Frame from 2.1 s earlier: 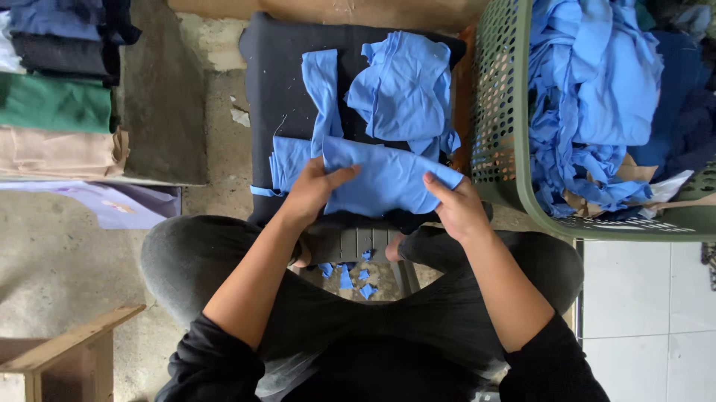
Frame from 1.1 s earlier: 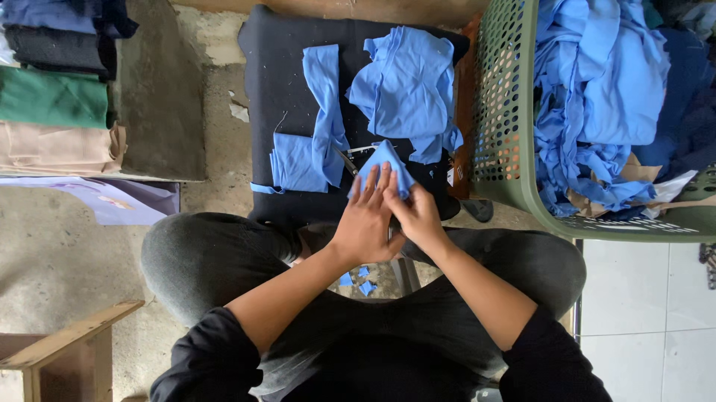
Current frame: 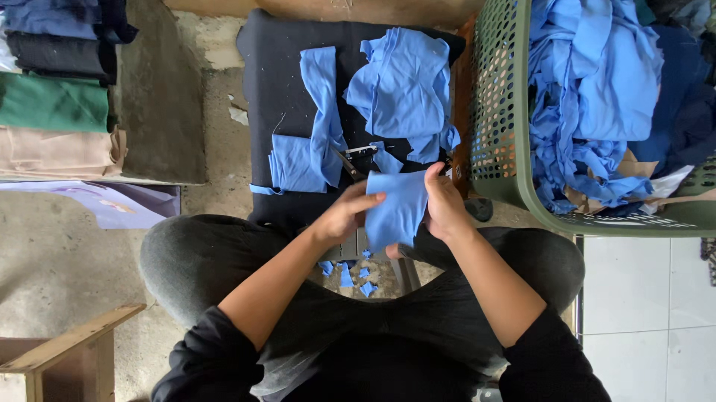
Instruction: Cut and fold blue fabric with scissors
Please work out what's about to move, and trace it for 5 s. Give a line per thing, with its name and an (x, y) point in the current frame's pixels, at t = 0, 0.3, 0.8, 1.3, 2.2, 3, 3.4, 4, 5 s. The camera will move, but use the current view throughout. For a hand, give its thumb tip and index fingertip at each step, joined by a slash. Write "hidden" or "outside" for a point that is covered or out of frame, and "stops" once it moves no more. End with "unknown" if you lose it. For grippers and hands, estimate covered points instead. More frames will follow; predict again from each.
wide blue fabric piece: (396, 208) (391, 199) (389, 190) (400, 185) (389, 194) (259, 163) (275, 162) (293, 158) (286, 163)
long irregular blue fabric scrap: (326, 115) (326, 115) (326, 115) (326, 115) (326, 115) (308, 118) (348, 113) (357, 116) (357, 116)
left hand: (391, 196)/(396, 185) (386, 192)/(397, 199) (376, 179)/(391, 188) (379, 205)/(390, 199) (388, 191)/(391, 187) (250, 164)/(250, 160) (267, 151)/(268, 150) (290, 181)/(275, 177) (273, 181)/(258, 167)
right hand: (440, 157)/(438, 193) (388, 203)/(431, 140) (399, 195)/(429, 135) (406, 203)/(435, 123) (400, 178)/(413, 151) (318, 187)/(310, 171) (399, 157)/(394, 148) (311, 148)/(321, 125) (289, 202)/(286, 162)

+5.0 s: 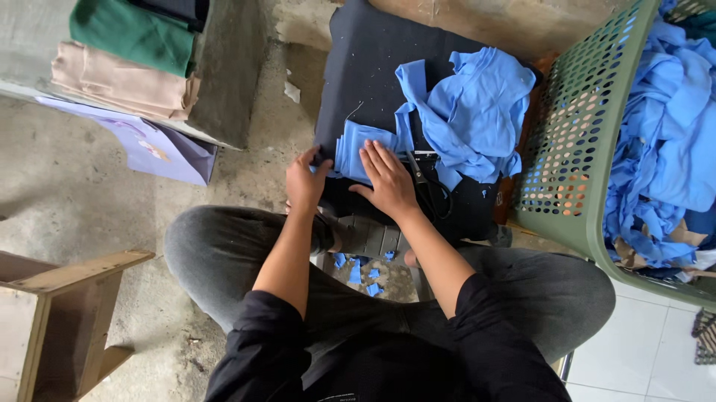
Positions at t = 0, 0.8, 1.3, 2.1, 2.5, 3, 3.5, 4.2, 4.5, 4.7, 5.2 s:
long irregular blue fabric scrap: (432, 123) (432, 123) (432, 123) (432, 123) (432, 123) (434, 125) (448, 128) (445, 172) (438, 181) (438, 193) (437, 189)
black-handled scissors: (421, 181) (421, 181) (421, 181) (419, 177) (421, 184) (486, 205) (497, 171) (524, 160) stops
stack of folded blue fabric: (341, 153) (343, 146) (328, 145) (330, 151) stops
thin blue fabric offcut: (315, 169) (370, 241) stops
left hand: (332, 163)/(320, 146) (355, 161)/(329, 155) (334, 164)/(317, 152) (382, 167)/(380, 134) (386, 164)/(378, 126) (437, 114)/(412, 117) (442, 122)/(447, 115) (440, 188)/(448, 149) (428, 174)/(441, 163) (415, 169)/(447, 195) (444, 208)/(446, 187)
right hand: (348, 187)/(359, 147) (377, 168)/(381, 162) (350, 183)/(364, 156) (426, 198)/(438, 180) (419, 208)/(431, 180) (482, 226)/(479, 193) (477, 195)/(498, 170) (452, 186)/(447, 190) (451, 190)/(449, 191) (442, 203)/(447, 202) (447, 200)/(464, 203)

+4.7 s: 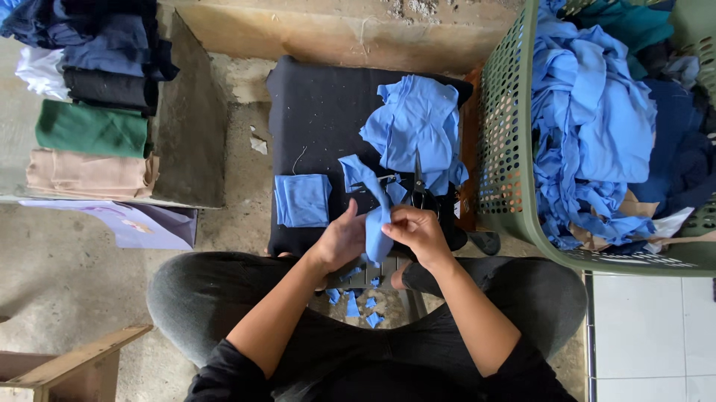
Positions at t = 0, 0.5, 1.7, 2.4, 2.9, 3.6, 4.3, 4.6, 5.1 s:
long irregular blue fabric scrap: (377, 219) (373, 216) (379, 212) (374, 198) (374, 196) (381, 242) (375, 213) (374, 205) (376, 205)
left hand: (351, 201)/(392, 218) (380, 233)/(381, 212) (366, 209)/(373, 209) (370, 219)/(347, 165) (368, 226)/(359, 180) (354, 239)/(359, 239) (368, 224)/(372, 211) (365, 236)/(372, 201) (344, 233)/(358, 183)
right hand: (378, 228)/(383, 226) (385, 224)/(402, 223) (399, 208)/(414, 176) (392, 229)/(423, 161) (395, 212)/(394, 196) (414, 243)/(411, 244) (399, 201)/(399, 183) (397, 215)/(411, 182) (411, 206)/(416, 174)

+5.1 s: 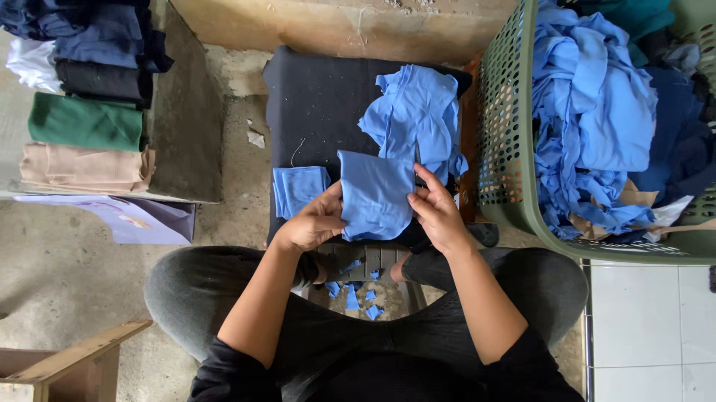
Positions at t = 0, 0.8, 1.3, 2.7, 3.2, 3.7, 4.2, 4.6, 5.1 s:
long irregular blue fabric scrap: (376, 197) (373, 195) (371, 196) (365, 206) (366, 208) (370, 215) (370, 216) (369, 215) (363, 214)
black-handled scissors: (417, 160) (417, 160) (417, 160) (417, 160) (417, 160) (417, 160) (417, 160) (414, 173) (411, 192)
left hand: (345, 225)/(358, 175) (352, 210)/(356, 165) (353, 202)/(352, 163) (355, 195)/(355, 189) (371, 214)/(357, 212) (373, 207)/(374, 208) (369, 205)/(374, 209) (369, 207)/(372, 208) (369, 219)/(365, 210)
right hand: (412, 198)/(416, 166) (403, 209)/(391, 193) (403, 203)/(396, 191) (391, 212)/(385, 213) (385, 215)/(384, 212) (384, 211)/(384, 209) (406, 192)/(395, 200) (411, 190)/(406, 192) (409, 207)/(423, 187)

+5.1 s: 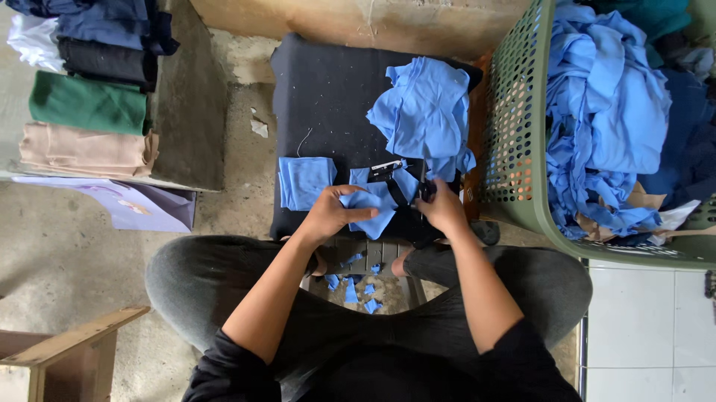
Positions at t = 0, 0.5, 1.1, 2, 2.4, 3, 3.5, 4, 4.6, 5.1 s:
long irregular blue fabric scrap: (371, 207) (354, 208) (353, 211) (357, 212) stops
black-handled scissors: (425, 185) (424, 222) (405, 231) stops
left hand: (378, 211)/(374, 203) (361, 203)/(359, 198) (364, 206)/(363, 200) (367, 206)/(366, 201) (367, 206)/(366, 201) (368, 204)/(365, 200) (364, 203)/(362, 201) (365, 201)/(362, 201) (366, 205)/(364, 203) (370, 209)/(367, 208)
right hand: (415, 202)/(430, 182) (435, 253)/(418, 215) (407, 250)/(399, 237) (406, 249)/(401, 245) (405, 248)/(403, 246) (402, 245)/(406, 248) (406, 246)/(407, 243) (405, 248)/(404, 240) (414, 259)/(406, 251) (415, 251)/(407, 248)

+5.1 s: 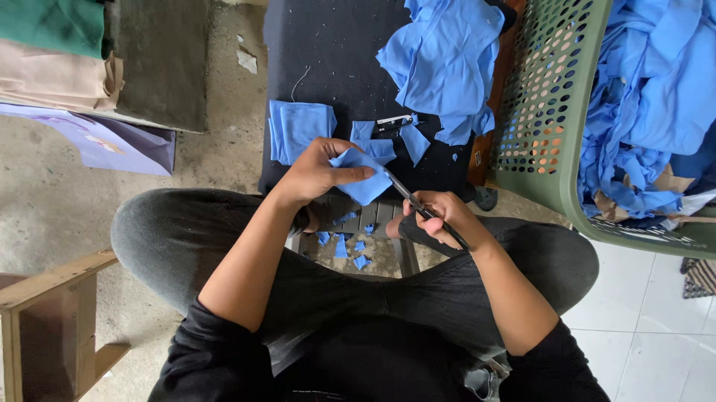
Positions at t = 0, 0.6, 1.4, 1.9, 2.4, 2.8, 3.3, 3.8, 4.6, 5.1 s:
right hand: (423, 224)/(411, 217) (431, 228)/(407, 216) (419, 218)/(409, 219) (415, 215)/(408, 221) (410, 211)/(409, 219) (408, 213)/(409, 217) (408, 214)/(407, 217) (424, 220)/(400, 215) (417, 221)/(403, 218) (410, 215)/(403, 218)

